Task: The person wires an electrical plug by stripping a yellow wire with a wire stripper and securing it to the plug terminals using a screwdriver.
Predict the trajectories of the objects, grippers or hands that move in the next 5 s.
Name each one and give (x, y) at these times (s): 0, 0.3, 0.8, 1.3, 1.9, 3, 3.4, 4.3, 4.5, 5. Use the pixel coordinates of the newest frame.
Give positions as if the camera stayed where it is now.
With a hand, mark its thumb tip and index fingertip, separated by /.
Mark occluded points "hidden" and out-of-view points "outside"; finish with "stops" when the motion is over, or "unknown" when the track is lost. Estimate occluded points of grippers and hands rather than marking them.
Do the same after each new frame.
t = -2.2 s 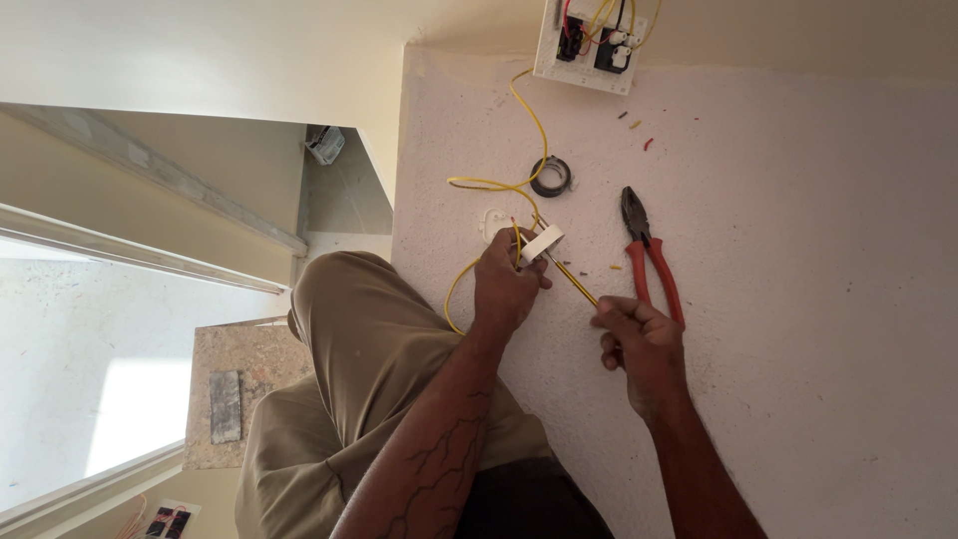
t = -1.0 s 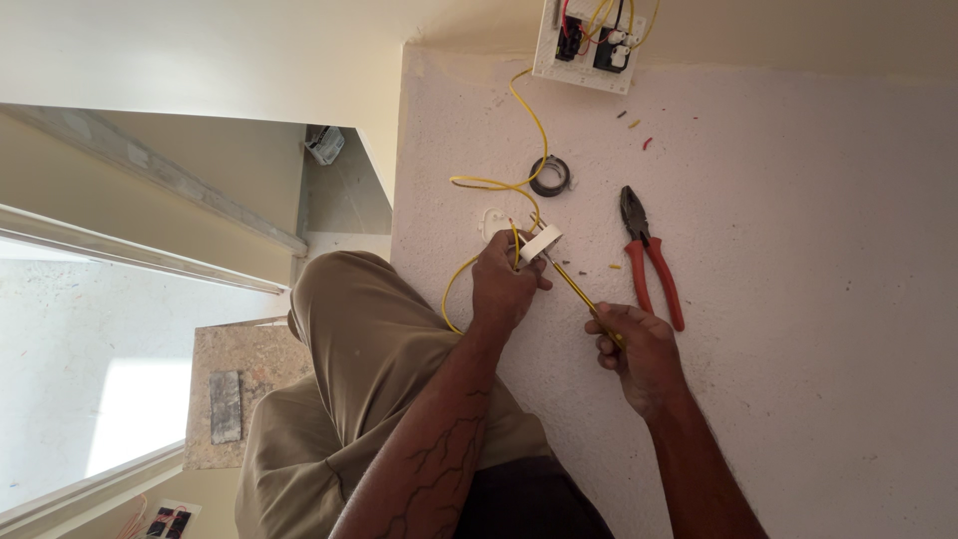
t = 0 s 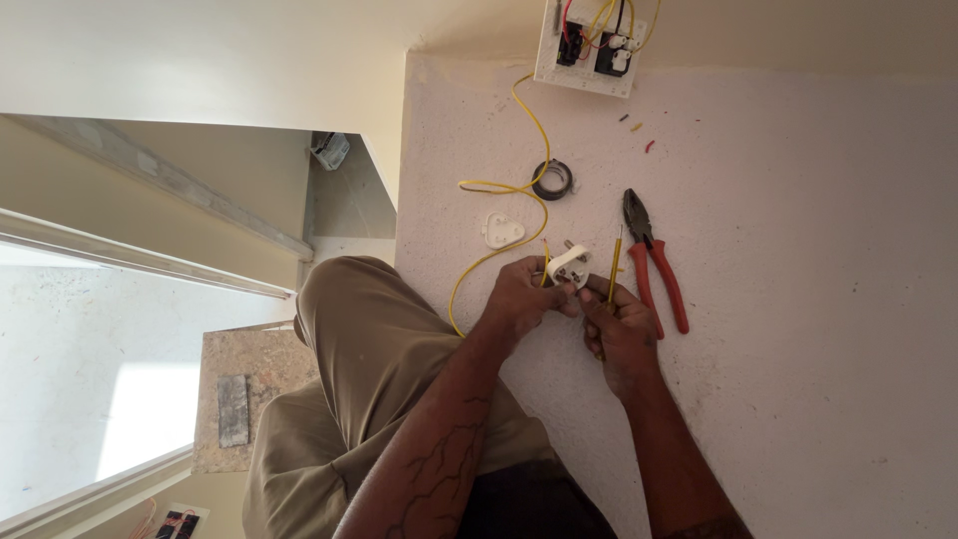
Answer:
left hand: (571, 288)/(565, 274) (570, 289)/(569, 276) (547, 275)/(533, 256) (549, 256)/(554, 257) (568, 282)/(563, 277) (570, 291)/(567, 285) (547, 261)/(545, 259) (553, 276)/(553, 268) (548, 275)/(554, 265) (561, 277)/(560, 268)

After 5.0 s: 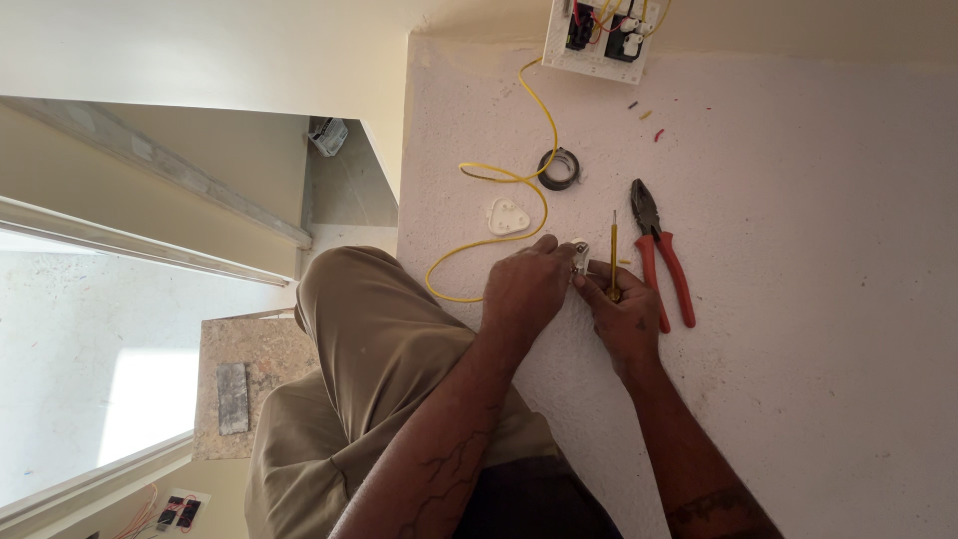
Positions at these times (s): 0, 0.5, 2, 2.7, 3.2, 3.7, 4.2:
white three-pin plug body: (576, 259) (573, 261) (572, 259) (577, 261) (557, 253) (529, 235) (534, 239)
yellow screwdriver: (614, 258) (613, 259) (611, 257) (613, 257) (605, 231) (601, 232) (609, 277)
left hand: (565, 268)/(564, 259) (562, 274)/(569, 262) (565, 272)/(561, 272) (573, 275)/(573, 262) (576, 265)/(553, 220) (537, 236)/(534, 210) (539, 239)/(543, 221)
right hand: (578, 277)/(591, 265) (575, 278)/(587, 266) (581, 277)/(581, 266) (587, 275)/(586, 264) (578, 255)/(575, 245) (604, 261)/(611, 236) (616, 291)/(627, 273)

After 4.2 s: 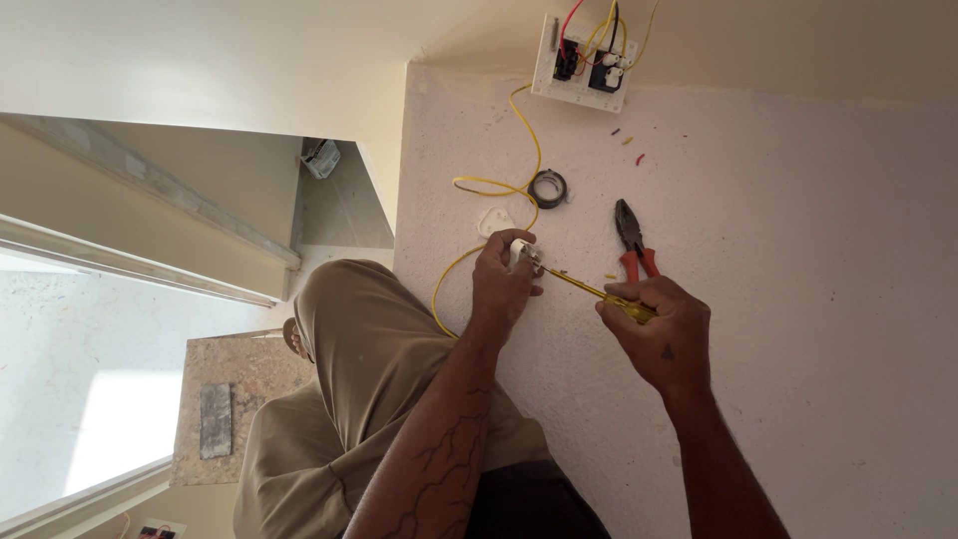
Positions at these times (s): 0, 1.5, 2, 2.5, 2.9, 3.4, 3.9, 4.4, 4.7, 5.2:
yellow screwdriver: (596, 292) (590, 285) (592, 285) (587, 285) (579, 281) stops
right hand: (602, 306)/(613, 288) (596, 293)/(612, 296) (591, 293)/(614, 286) (585, 293)/(610, 285) (582, 291)/(614, 291) (589, 296)/(613, 294) (579, 294)/(606, 287) (583, 303)/(604, 295) (577, 279)/(588, 300) (580, 291)/(606, 299)

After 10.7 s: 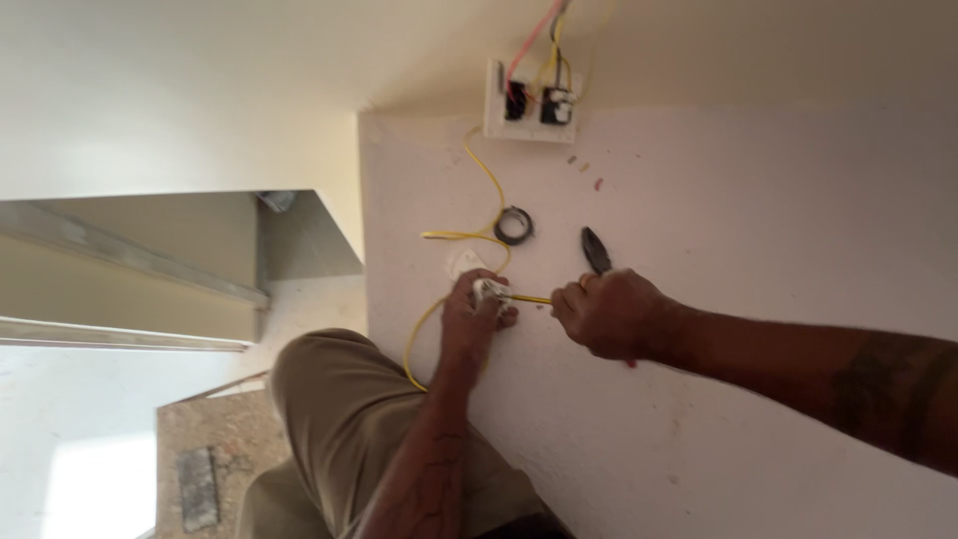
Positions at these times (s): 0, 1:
yellow screwdriver: (542, 301) (575, 351)
left hand: (496, 294)/(500, 281) (504, 299)/(486, 265)
right hand: (573, 315)/(579, 306) (579, 374)/(592, 370)

